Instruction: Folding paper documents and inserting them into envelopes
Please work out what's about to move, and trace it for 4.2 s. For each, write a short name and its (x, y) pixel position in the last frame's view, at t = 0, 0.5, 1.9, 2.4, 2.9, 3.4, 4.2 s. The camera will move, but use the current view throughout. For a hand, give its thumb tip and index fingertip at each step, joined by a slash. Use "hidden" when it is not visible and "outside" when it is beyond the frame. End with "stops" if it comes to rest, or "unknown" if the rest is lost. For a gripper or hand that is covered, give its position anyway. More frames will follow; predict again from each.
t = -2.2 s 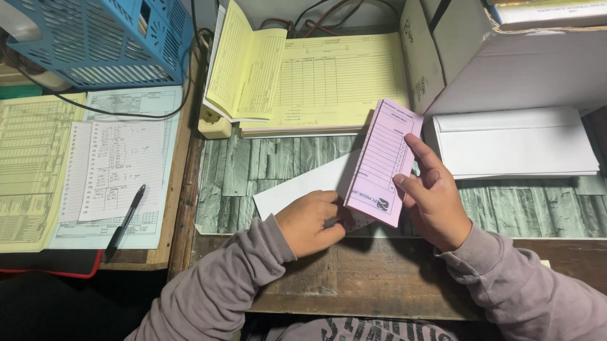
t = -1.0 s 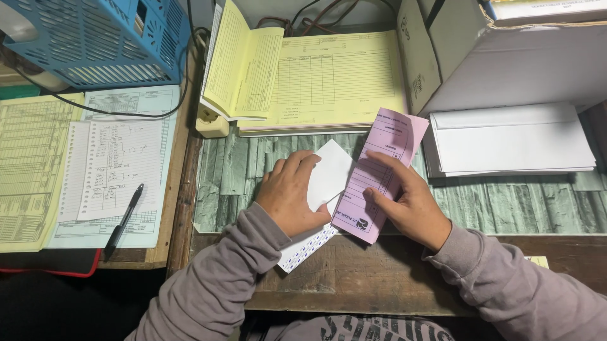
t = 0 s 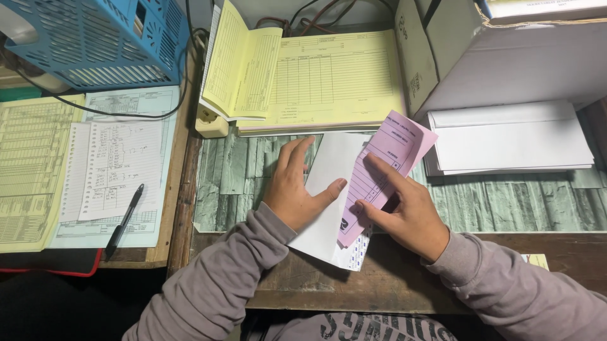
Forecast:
folded pink form: (384, 175) (379, 166) (374, 169) (378, 170) (379, 182) stops
white envelope: (330, 197) (321, 186) (317, 165) (318, 167) (321, 167) (329, 170) (336, 175)
left hand: (342, 181)/(313, 139) (347, 193)/(302, 136) (336, 185)/(274, 117) (341, 187)/(279, 118) (345, 189)/(283, 120) (351, 196)/(292, 125) (363, 204)/(291, 122)
right hand: (357, 207)/(367, 156) (359, 200)/(367, 142) (355, 215)/(355, 171) (370, 188)/(379, 146) (370, 194)/(390, 139) (369, 197)/(390, 135) (364, 198)/(381, 145)

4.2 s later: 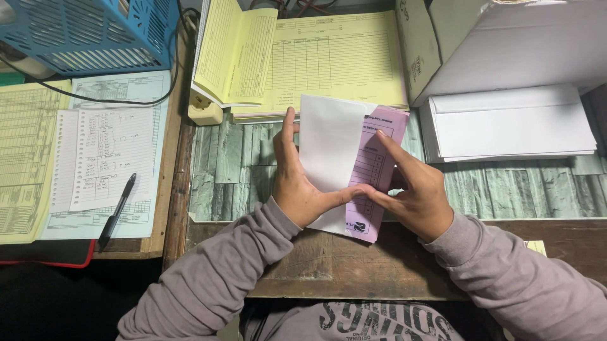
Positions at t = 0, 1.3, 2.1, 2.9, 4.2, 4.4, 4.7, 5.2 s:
white envelope: (334, 163) (344, 170) (341, 162) (257, 201) (210, 214) stops
creased white form: (201, 40) (201, 40) (201, 40) (201, 40) (201, 40) (202, 33) (211, 28) outside
left hand: (361, 192)/(286, 108) (335, 163)/(324, 131) (331, 155)/(324, 138) (271, 180)/(262, 129) (214, 93)/(184, 67) (218, 70)/(193, 57) (210, 74)/(199, 64) (204, 42)/(198, 39)
right hand: (362, 186)/(380, 131) (376, 179)/(368, 147) (376, 171)/(353, 160) (357, 196)/(349, 170) (355, 204)/(343, 186) (357, 205)/(344, 188) (356, 207)/(344, 193) (355, 206)/(344, 194)

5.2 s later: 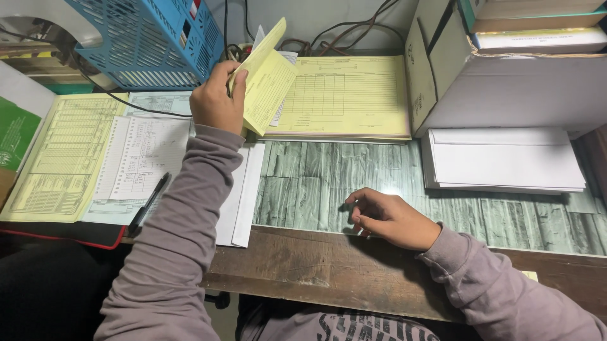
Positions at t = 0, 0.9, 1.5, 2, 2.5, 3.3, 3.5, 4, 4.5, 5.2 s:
creased yellow form: (264, 81) (371, 145) (406, 141) (318, 147) (340, 154) (324, 191) (306, 188) (306, 188) (304, 188) (253, 136)
creased white form: (259, 40) (322, 136) (338, 134) (294, 167) (312, 160) (326, 134) (310, 125) (305, 130) (312, 128) (303, 151)
left hand: (242, 71)/(237, 68) (374, 217)/(361, 191) (298, 148)/(287, 128) (302, 157)/(298, 143) (303, 142)/(299, 142) (252, 133)/(253, 136) (250, 125)/(251, 129) (288, 134)/(291, 134) (299, 147)/(282, 124) (292, 168)/(311, 143)
right hand: (355, 217)/(345, 207) (386, 178)/(390, 155) (401, 172)/(407, 151) (370, 190)/(382, 154) (349, 208)/(356, 174) (399, 165)/(420, 134) (398, 164)/(400, 155) (354, 205)/(352, 163) (347, 211)/(344, 166) (357, 207)/(359, 154)

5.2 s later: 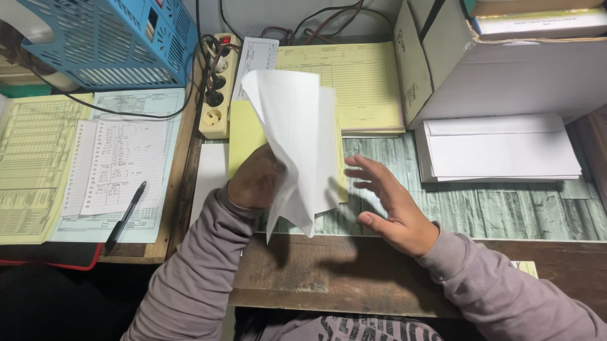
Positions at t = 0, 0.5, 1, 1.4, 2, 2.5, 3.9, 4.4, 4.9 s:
creased yellow form: (249, 137) (249, 137) (249, 137) (249, 137) (249, 137) (264, 159) (300, 172) (386, 175) (349, 171)
creased white form: (296, 152) (293, 179) (290, 189) (335, 161) (344, 177) (340, 79) (240, 64) stops
left hand: (284, 170)/(302, 141) (289, 186)/(310, 167) (281, 197)/(303, 185) (296, 173)/(306, 153) (339, 193)/(314, 134) (336, 193)/(313, 145) (349, 217)/(360, 191) (277, 223)/(297, 184) (251, 155)/(248, 117)
right hand: (358, 211)/(356, 152) (356, 188)/(350, 146) (338, 205)/(329, 166) (372, 167)/(377, 163) (357, 184)/(358, 159) (360, 72)/(370, 73) (391, 204)/(360, 180) (468, 184)/(472, 176) (453, 190)/(447, 168)

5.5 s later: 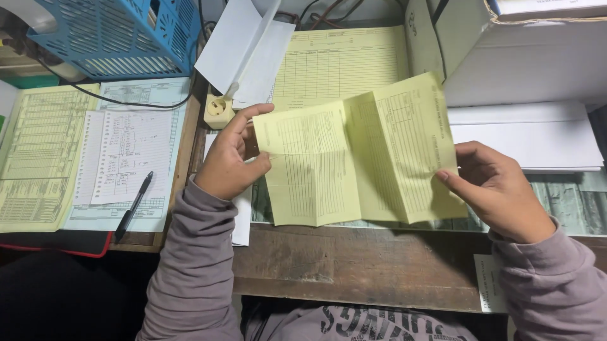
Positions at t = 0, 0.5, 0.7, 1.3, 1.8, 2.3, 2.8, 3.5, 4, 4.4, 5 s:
creased yellow form: (356, 159) (354, 149) (363, 188) (348, 193) (337, 190) (336, 191) (327, 195) (330, 198) (338, 195) (349, 165) (369, 197)
left hand: (269, 156)/(272, 110) (262, 141)/(266, 137) (244, 179)/(256, 195) (348, 236)/(366, 200) (355, 227)/(356, 169) (368, 246)/(360, 175) (367, 253)/(354, 178) (367, 250)/(355, 179) (368, 252)/(368, 177) (277, 165)/(279, 125) (349, 236)/(357, 195)
right hand: (440, 175)/(438, 161) (450, 170)/(453, 164) (447, 178)/(451, 176) (433, 188)/(415, 179) (371, 217)/(367, 179) (381, 212)/(374, 163) (378, 244)/(376, 193) (381, 266)/(376, 211) (398, 202)/(419, 161) (421, 196)/(414, 177) (410, 211)/(409, 209)

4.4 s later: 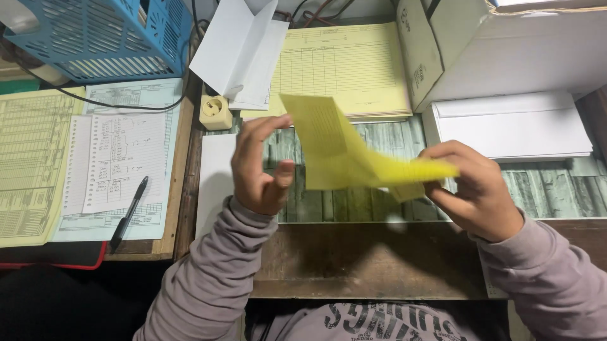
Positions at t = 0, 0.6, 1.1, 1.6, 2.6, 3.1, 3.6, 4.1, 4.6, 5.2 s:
creased yellow form: (356, 159) (374, 192) (356, 190) (359, 190) (355, 190) (356, 188) (374, 189) (347, 199) (365, 198) (368, 199)
left hand: (286, 161)/(285, 121) (356, 231)/(361, 190) (347, 189)/(359, 164) (364, 246)/(361, 171) (364, 250)/(357, 171) (365, 249)/(362, 165) (299, 139)/(299, 134) (330, 171)/(297, 121) (353, 192)/(363, 171) (364, 252)/(360, 163)
right hand: (427, 187)/(420, 169) (415, 202)/(414, 201) (386, 203)/(372, 165) (377, 189)/(378, 153) (395, 189)/(384, 156) (394, 182)/(423, 127) (411, 201)/(414, 181) (378, 216)/(369, 191) (376, 221)/(372, 190) (381, 201)/(372, 169)

